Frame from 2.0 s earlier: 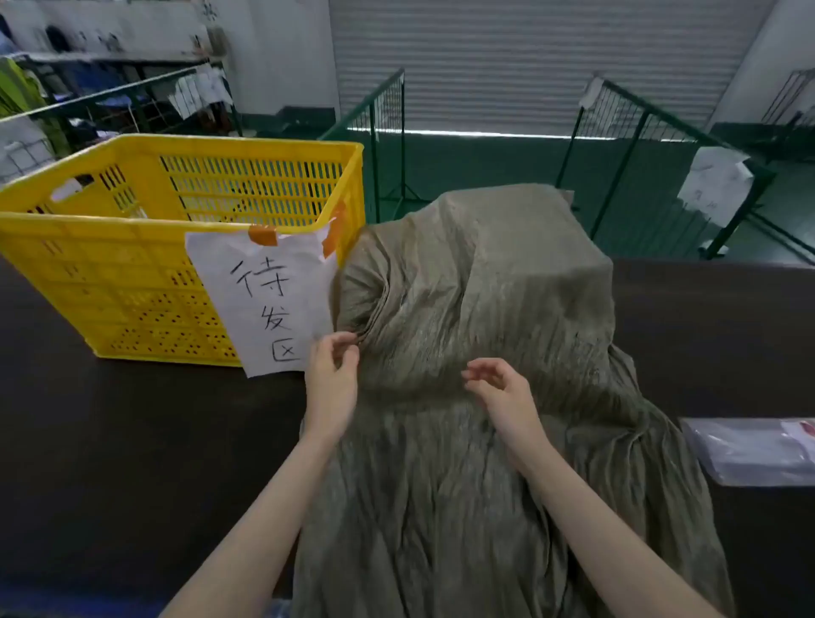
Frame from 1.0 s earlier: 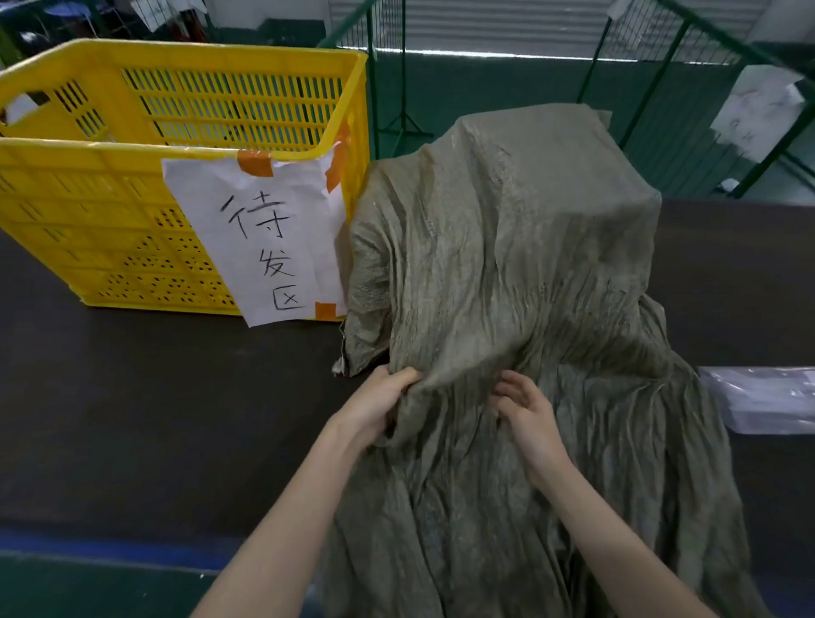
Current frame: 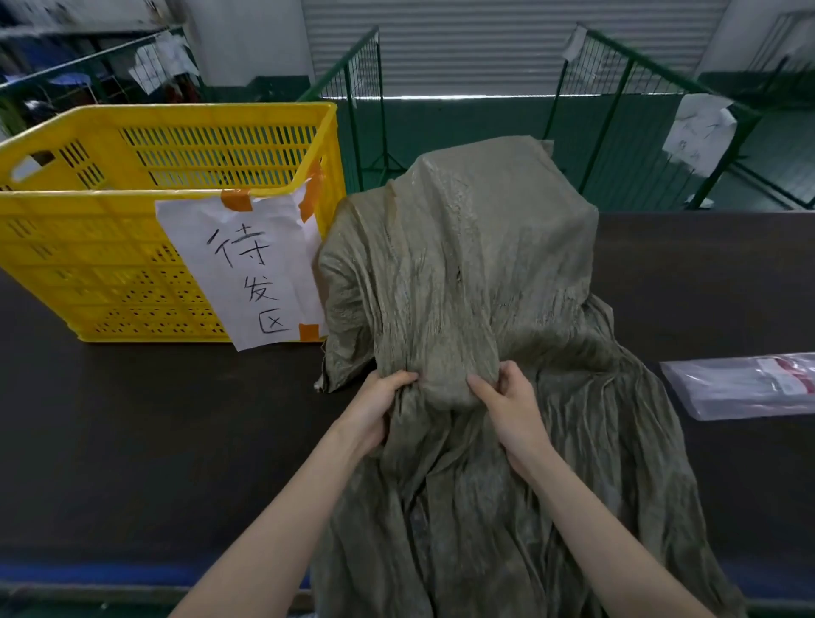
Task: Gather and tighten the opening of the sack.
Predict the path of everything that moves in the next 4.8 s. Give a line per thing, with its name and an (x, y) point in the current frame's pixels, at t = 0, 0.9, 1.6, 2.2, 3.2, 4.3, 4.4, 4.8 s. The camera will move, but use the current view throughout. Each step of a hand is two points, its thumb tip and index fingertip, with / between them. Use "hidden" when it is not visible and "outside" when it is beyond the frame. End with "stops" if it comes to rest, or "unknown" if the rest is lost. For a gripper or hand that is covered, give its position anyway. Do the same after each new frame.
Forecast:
gray-green woven sack: (471, 376) (483, 364) (470, 362) (461, 366) (465, 356) (467, 362) (465, 360) (459, 353)
left hand: (419, 375)/(420, 361) (486, 327)/(480, 355) (463, 337)/(457, 342) (480, 338)/(467, 336) (460, 349)/(457, 336) (501, 368)/(487, 368) (490, 363)/(485, 369) (488, 367)/(477, 353)
right hand: (465, 374)/(476, 380) (462, 406)/(453, 386) (496, 349)/(523, 338) (483, 365)/(495, 356) (508, 369)/(504, 366) (463, 411)/(464, 373) (475, 404)/(469, 378) (483, 303)/(485, 310)

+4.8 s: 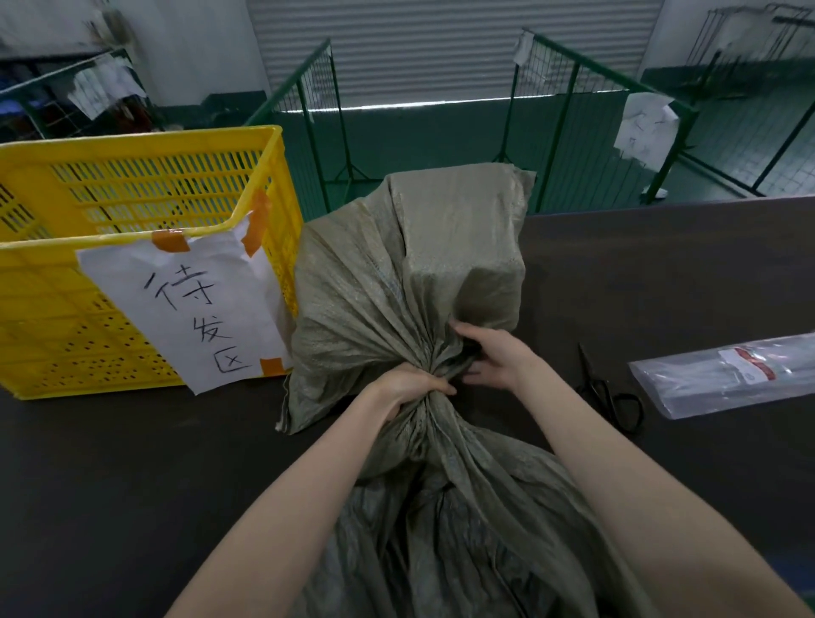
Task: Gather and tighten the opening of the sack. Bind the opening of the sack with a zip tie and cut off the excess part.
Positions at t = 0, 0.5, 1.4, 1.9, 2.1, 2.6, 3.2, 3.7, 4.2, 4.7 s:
gray-green woven sack: (427, 380) (419, 399) (419, 405) (421, 399) (422, 395) (421, 393) (419, 392) (421, 391) (418, 394) (417, 396)
clear packet of zip ties: (732, 373) (732, 373) (732, 373) (772, 371) (771, 367) (780, 366) (775, 366) (769, 357) (732, 359) (721, 370)
left hand: (458, 390)/(447, 374) (455, 425)/(423, 385) (426, 406)/(395, 372) (432, 398)/(398, 376) (433, 396)/(403, 377) (433, 395)/(403, 378) (430, 399)/(402, 379) (433, 397)/(400, 379) (430, 404)/(400, 382) (430, 408)/(401, 379)
right hand: (447, 325)/(451, 330) (442, 314)/(490, 322) (551, 396)/(542, 391) (646, 391)/(641, 385) (651, 389)/(638, 380) (647, 387)/(637, 381) (655, 403)/(648, 399) (665, 368)/(659, 364) (620, 360)/(614, 354) (562, 320)/(556, 329)

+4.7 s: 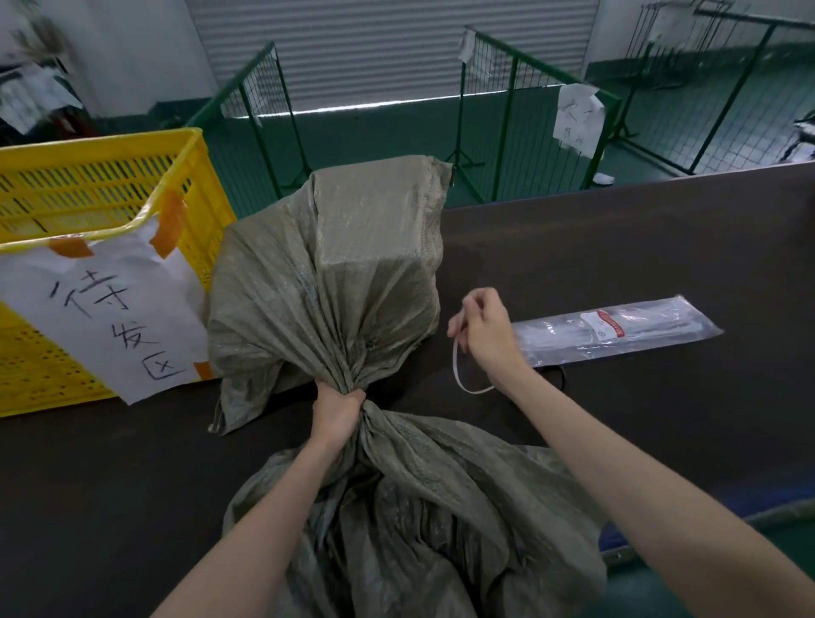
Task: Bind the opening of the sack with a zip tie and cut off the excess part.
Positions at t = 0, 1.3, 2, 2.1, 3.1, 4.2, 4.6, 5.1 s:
gray-green woven sack: (349, 385) (326, 404) (331, 392) (329, 392) (329, 384) (320, 393) (316, 394) (310, 395)
white zip tie: (456, 370) (410, 398) (447, 292) (450, 281) (471, 286) (411, 407) (410, 398) (300, 395)
left hand: (361, 395)/(334, 370) (365, 399)/(345, 378) (365, 400)/(347, 377) (364, 401)/(347, 378) (365, 398)/(352, 380) (363, 394)/(351, 374) (362, 394)/(347, 375) (364, 394)/(356, 379)
right hand: (470, 298)/(463, 306) (466, 361)/(465, 363) (477, 210)/(465, 216) (466, 212)/(456, 219) (466, 251)/(467, 260) (470, 405)/(472, 402) (457, 389)/(461, 389) (375, 393)/(371, 399)

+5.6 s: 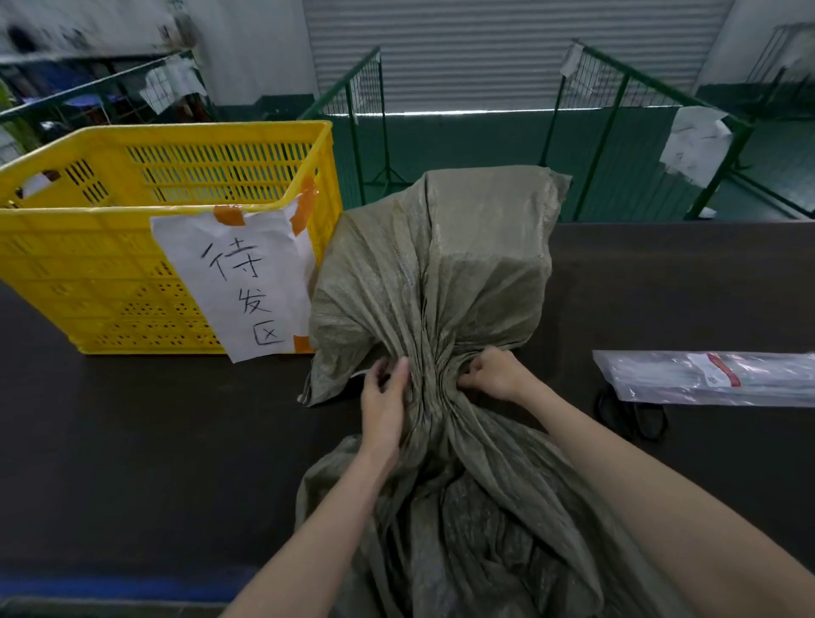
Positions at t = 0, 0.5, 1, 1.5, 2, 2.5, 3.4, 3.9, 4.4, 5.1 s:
gray-green woven sack: (430, 389) (431, 341) stops
white zip tie: (359, 373) (384, 372) (385, 386) (376, 324) (401, 280) (435, 287) (430, 292) (437, 292) (440, 289) (449, 292)
left hand: (403, 362)/(393, 359) (360, 365)/(351, 359) (355, 367)/(351, 361) (373, 318)/(347, 295) (408, 285)/(409, 293) (420, 281)/(421, 302) (423, 287)/(421, 306) (427, 288)/(422, 297) (433, 291)/(430, 291) (429, 310)/(429, 312)
right hand: (456, 381)/(476, 394) (468, 373)/(492, 366) (473, 395)/(494, 406) (477, 337)/(469, 334) (466, 301)/(456, 307) (460, 283)/(450, 296) (432, 294)/(430, 308) (450, 285)/(448, 299) (456, 281)/(451, 296) (479, 265)/(477, 294)

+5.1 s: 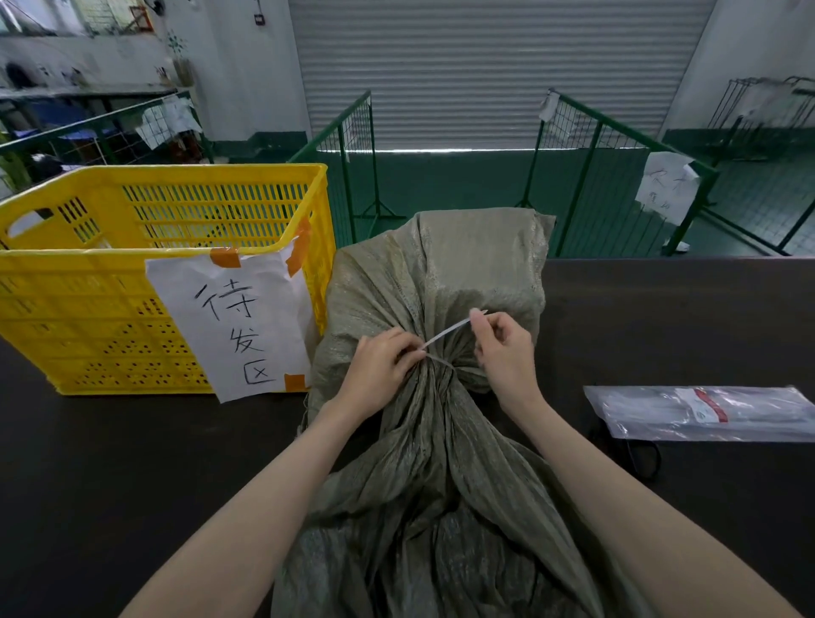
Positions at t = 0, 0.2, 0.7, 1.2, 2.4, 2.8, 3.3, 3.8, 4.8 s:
gray-green woven sack: (433, 385) (433, 385) (435, 387) (437, 389) (437, 406) stops
black scissors: (630, 452) (630, 452) (630, 452) (630, 452) (630, 452) (616, 444) (602, 434) (566, 381) (468, 413)
white zip tie: (443, 334) (441, 342) (455, 336) (447, 335) (365, 375) (367, 386) (365, 386) (364, 376) (366, 349)
left hand: (423, 351)/(424, 353) (425, 353)/(423, 354) (426, 363)/(426, 363) (430, 366)/(427, 365) (409, 377)/(422, 374) (407, 383)/(418, 377) (408, 383)/(419, 379) (409, 377)/(423, 376) (363, 343)/(378, 347)
right hand: (472, 308)/(471, 336) (451, 324)/(449, 355) (494, 300)/(492, 339) (463, 302)/(471, 340) (576, 439)/(578, 429) (609, 468)/(624, 446) (598, 447)/(619, 446) (551, 385)/(553, 385) (474, 449)/(499, 407)

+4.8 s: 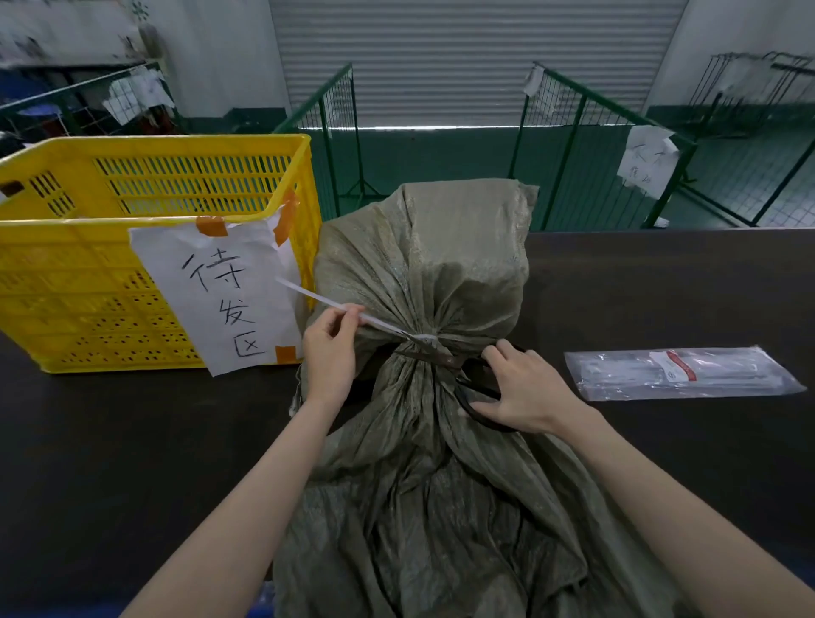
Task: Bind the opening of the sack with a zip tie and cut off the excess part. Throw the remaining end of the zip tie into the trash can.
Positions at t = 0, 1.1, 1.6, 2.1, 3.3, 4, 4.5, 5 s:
black scissors: (456, 370) (450, 345) (458, 344) (540, 360) (572, 408) (572, 408) hidden hidden
white zip tie: (357, 313) (357, 332) (356, 339) (381, 347) (416, 369) outside outside outside
left hand: (354, 308)/(368, 311) (374, 335)/(385, 336) (352, 336)/(366, 337) (375, 345)/(390, 349) (413, 366)/(427, 371) (257, 614)/outside outside outside
right hand: (462, 405)/(485, 367) (459, 358)/(478, 333) (468, 358)/(493, 343) (526, 358)/(552, 375) (516, 379)/(508, 371) (342, 606)/outside outside outside

